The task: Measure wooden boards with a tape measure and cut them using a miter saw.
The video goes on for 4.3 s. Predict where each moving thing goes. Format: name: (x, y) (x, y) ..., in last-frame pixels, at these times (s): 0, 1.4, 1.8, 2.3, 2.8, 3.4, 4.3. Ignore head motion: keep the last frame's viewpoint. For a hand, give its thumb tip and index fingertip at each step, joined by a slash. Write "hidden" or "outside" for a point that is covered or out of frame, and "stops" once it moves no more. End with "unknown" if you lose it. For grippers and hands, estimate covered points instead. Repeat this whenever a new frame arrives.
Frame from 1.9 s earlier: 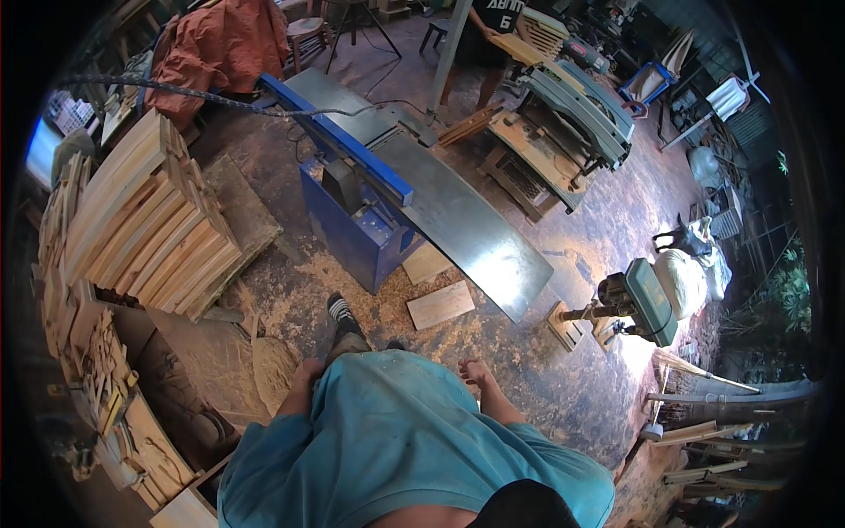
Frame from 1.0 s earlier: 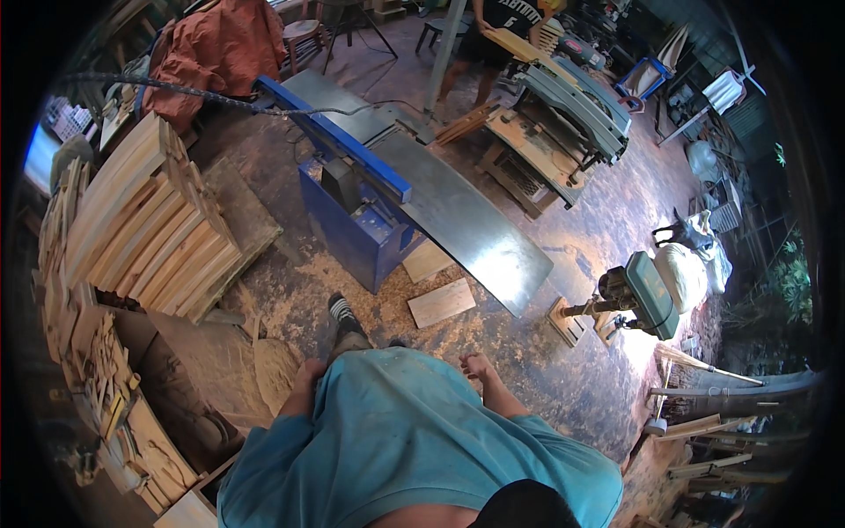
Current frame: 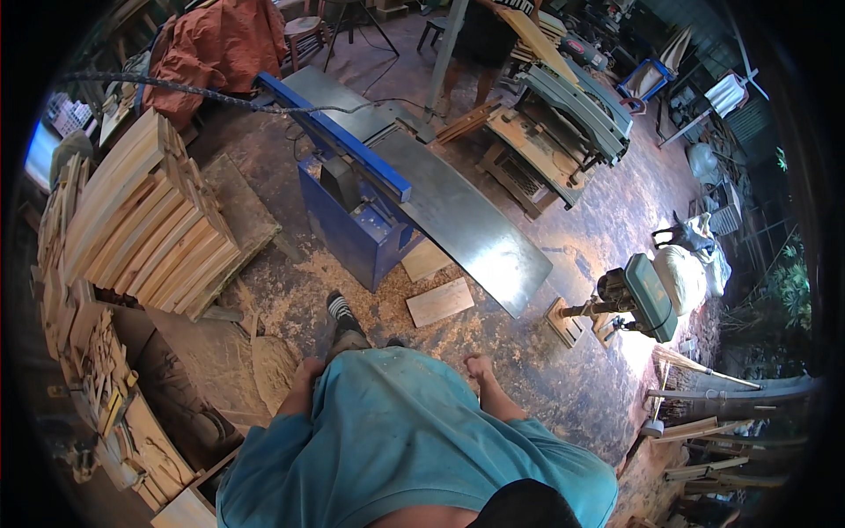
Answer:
left hand: (327, 356)/(320, 356) (323, 362)/(318, 362) (322, 360)/(318, 360) (321, 363)/(316, 362) (321, 361)/(317, 362) (325, 362)/(320, 362) (353, 342)/(344, 345)
right hand: (469, 355)/(468, 353) (506, 303)/(527, 292) (505, 302)/(527, 291) (501, 305)/(528, 291) (537, 229)/(529, 222) (499, 237)/(505, 230) (504, 307)/(517, 292)

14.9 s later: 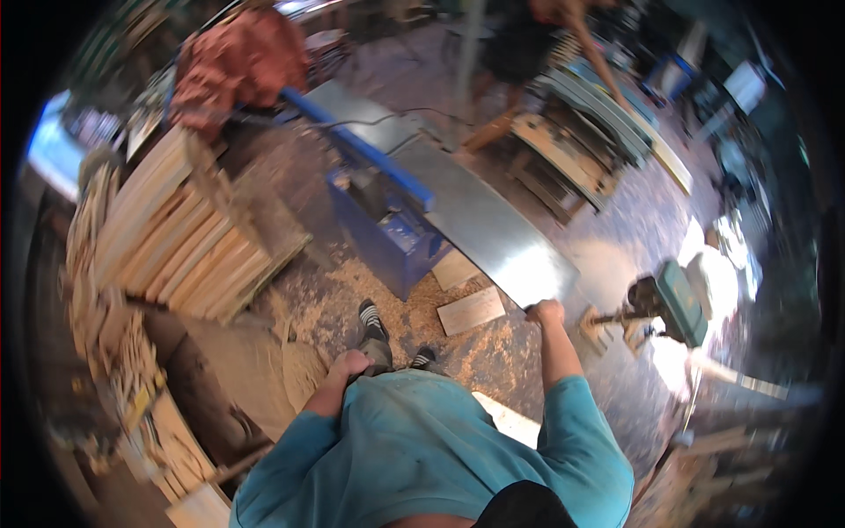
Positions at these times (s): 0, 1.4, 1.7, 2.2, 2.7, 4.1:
blue tape measure with yellow blade: hidden (245, 398) (246, 409) (238, 396) (336, 362) (184, 353)
left hand: (373, 359)/(364, 359) (242, 401)/(243, 395) (247, 415)/(248, 414) (232, 402)/(234, 399) (333, 378)/(334, 368) (180, 355)/(182, 351)
right hand: (528, 317)/(540, 310) (245, 409)/(237, 400) (245, 416)/(239, 418) (181, 421)/(185, 420) (131, 402)/(126, 397) (179, 358)/(170, 349)

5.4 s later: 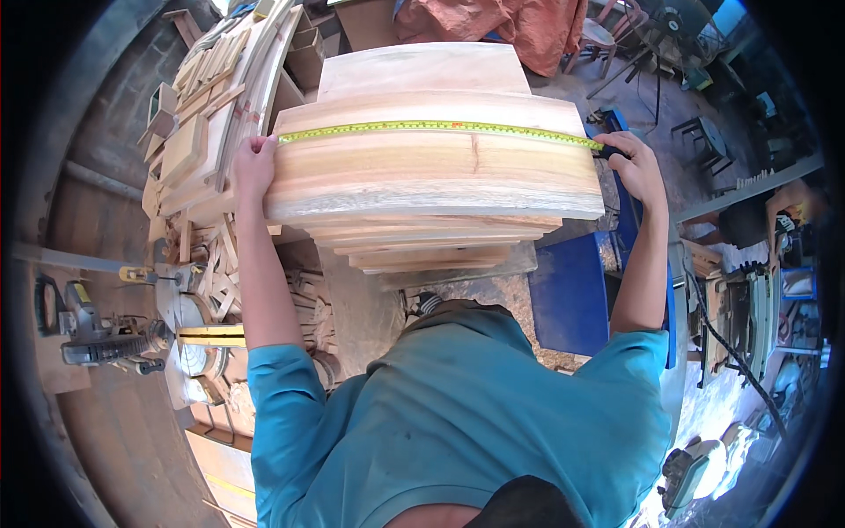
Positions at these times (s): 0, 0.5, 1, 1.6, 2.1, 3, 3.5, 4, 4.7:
blue tape measure with yellow blade: (607, 150) (607, 151) (605, 151) (600, 148) (599, 151) (595, 150) (582, 139) (590, 139) (607, 156)
left hand: (274, 132)/(266, 140) (272, 139)/(267, 145) (270, 142)/(265, 147) (261, 149)/(266, 149) (261, 155)/(271, 145) (277, 135)/(263, 146) (277, 128)/(260, 139) (277, 131)/(263, 136) (274, 143)/(262, 153)
right hand: (618, 159)/(603, 137) (611, 157)/(596, 134) (609, 160)/(599, 135) (606, 159)/(597, 132) (608, 161)/(597, 133) (603, 161)/(593, 139) (594, 164)/(586, 140) (598, 158)/(591, 136) (608, 163)/(598, 139)

